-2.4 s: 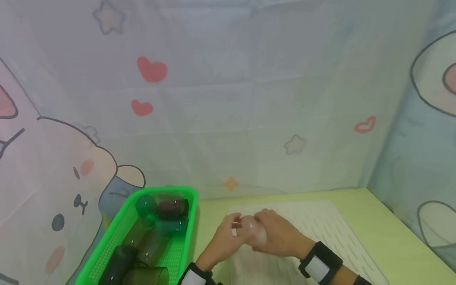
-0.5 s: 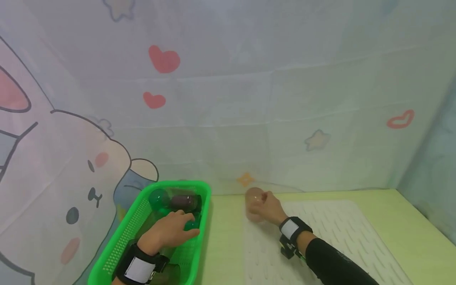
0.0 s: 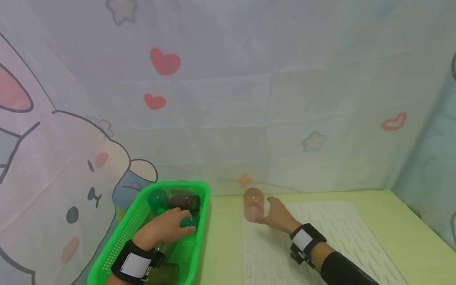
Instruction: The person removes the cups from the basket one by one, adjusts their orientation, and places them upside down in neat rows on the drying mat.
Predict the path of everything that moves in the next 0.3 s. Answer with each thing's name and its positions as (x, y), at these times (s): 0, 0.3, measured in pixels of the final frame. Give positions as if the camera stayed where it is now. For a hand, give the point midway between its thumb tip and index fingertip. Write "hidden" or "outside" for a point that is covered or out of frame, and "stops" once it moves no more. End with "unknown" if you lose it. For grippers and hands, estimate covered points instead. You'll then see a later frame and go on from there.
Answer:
left hand: (204, 219) (203, 210)
right hand: (262, 203) (272, 206)

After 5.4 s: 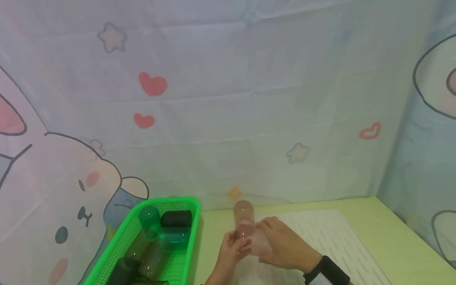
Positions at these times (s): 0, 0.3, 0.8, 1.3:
translucent pink cup: (256, 241) (255, 242) (258, 237) (272, 230)
left hand: (248, 227) (252, 229) (250, 224) (238, 222)
right hand: (261, 235) (261, 237) (265, 234) (276, 224)

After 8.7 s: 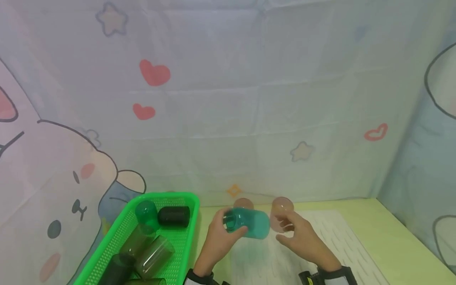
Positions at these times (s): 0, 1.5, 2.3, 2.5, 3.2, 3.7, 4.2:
translucent teal cup: (248, 223) (253, 228) (282, 213) (298, 208) (317, 207) stops
left hand: (244, 210) (250, 215) (235, 229) (236, 230) (238, 237) stops
right hand: (277, 218) (262, 223) (285, 209) (299, 204) (318, 204) stops

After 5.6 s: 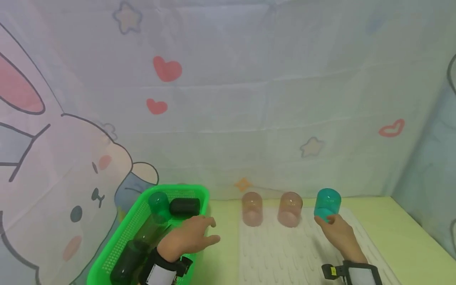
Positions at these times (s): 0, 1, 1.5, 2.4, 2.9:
translucent pink tumbler: hidden (170, 242) (169, 240) (177, 217) (194, 204)
left hand: (225, 228) (189, 228) (189, 221) (188, 206) (203, 201)

